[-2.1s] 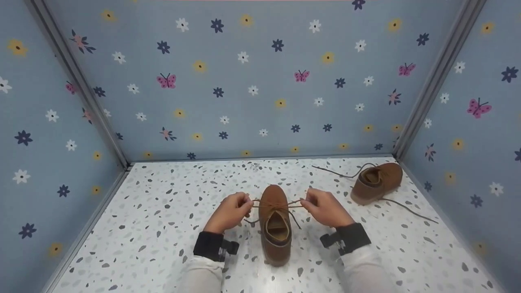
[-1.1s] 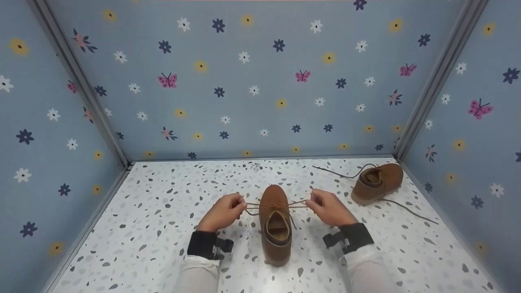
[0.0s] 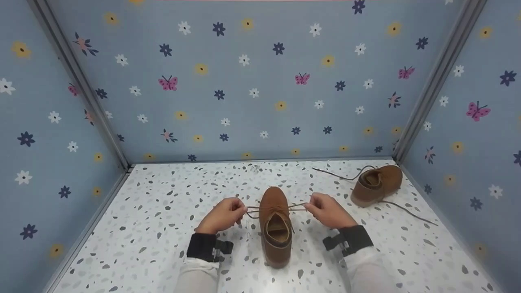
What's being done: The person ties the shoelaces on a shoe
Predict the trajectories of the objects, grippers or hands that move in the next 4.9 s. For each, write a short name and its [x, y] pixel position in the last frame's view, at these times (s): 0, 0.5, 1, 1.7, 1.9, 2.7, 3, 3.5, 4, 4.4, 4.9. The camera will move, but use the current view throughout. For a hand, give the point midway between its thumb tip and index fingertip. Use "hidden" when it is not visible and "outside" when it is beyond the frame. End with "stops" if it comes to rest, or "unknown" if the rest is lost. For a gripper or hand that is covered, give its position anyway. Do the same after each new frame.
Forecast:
brown lace-up shoe: [275, 225] [276, 226] [275, 226] [277, 226] [276, 226] [277, 227] [276, 227] [260, 219] [240, 211] [224, 204] [212, 201]
left hand: [240, 208] [242, 205] [250, 204] [261, 218] [262, 219] [261, 219] [259, 217] [243, 209] [222, 201] [206, 195] [194, 191]
right hand: [303, 204] [299, 204] [299, 204] [299, 205] [299, 205] [304, 202] [307, 200] [320, 188] [346, 178] [356, 179] [357, 181]

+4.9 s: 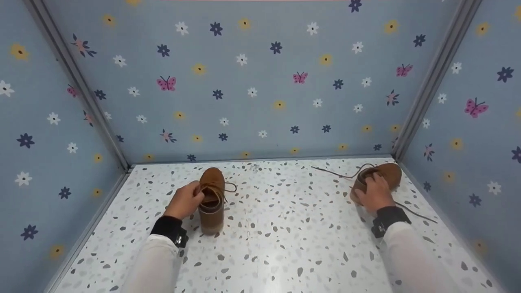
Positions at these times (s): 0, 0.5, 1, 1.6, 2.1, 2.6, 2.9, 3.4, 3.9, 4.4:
brown lace-up shoe: [376, 182] [376, 182] [374, 183] [363, 179] [346, 177] [326, 180] [313, 186] [292, 197] [283, 201] [286, 202]
left hand: [194, 191] [189, 189] [190, 190] [190, 188] [209, 175] [238, 177] [249, 183] [262, 191] [263, 191] [247, 181]
right hand: [355, 179] [355, 179] [358, 179] [349, 176] [333, 180] [318, 193] [307, 201] [294, 213] [285, 217] [289, 219]

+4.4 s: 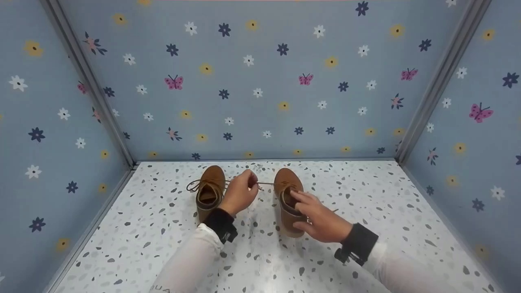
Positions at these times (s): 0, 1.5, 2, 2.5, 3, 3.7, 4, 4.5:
brown lace-up shoe: [290, 201] [283, 228] stops
left hand: [251, 180] [254, 203] [250, 203] [247, 196] [247, 193] [245, 195] [248, 199] [248, 201]
right hand: [292, 219] [282, 252] [285, 227] [311, 199] [314, 215] stops

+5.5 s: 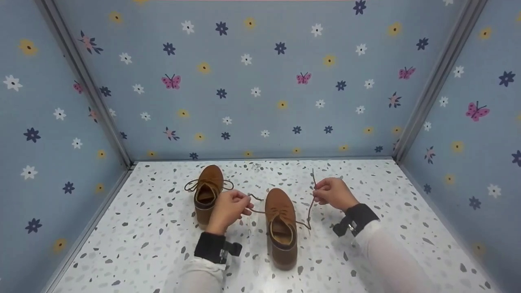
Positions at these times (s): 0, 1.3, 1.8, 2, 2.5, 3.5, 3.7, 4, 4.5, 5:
left hand: [243, 196] [270, 178] [267, 192] [267, 195] [277, 196] [275, 197] [274, 196] [279, 195] [277, 199] [275, 200]
right hand: [308, 187] [308, 181] [306, 173] [298, 171] [279, 162] [283, 159] [288, 168] [294, 185] [294, 204] [291, 212]

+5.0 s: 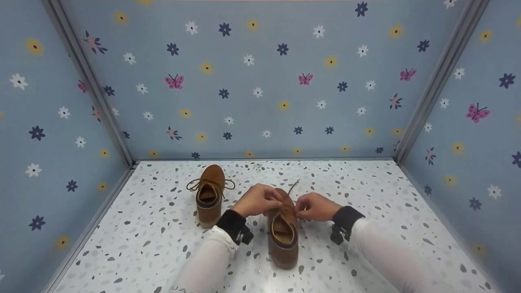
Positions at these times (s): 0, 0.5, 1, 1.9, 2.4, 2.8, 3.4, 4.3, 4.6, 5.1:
right hand: [292, 212] [291, 209] [307, 202] [298, 197] [290, 204] [288, 206] [282, 214] [286, 214] [283, 212] [286, 205]

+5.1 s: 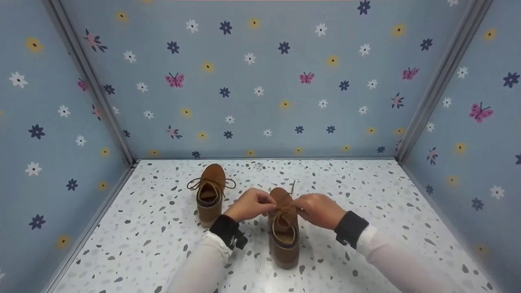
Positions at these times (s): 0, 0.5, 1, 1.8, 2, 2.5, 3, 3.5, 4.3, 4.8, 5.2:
left hand: [270, 204] [270, 205] [270, 205] [269, 204] [270, 203] [272, 199] [266, 191] [272, 200] [267, 188] [265, 187] [261, 190]
right hand: [287, 205] [284, 199] [276, 204] [300, 180] [303, 173] [301, 171] [292, 177] [290, 180] [295, 181] [290, 179] [299, 179]

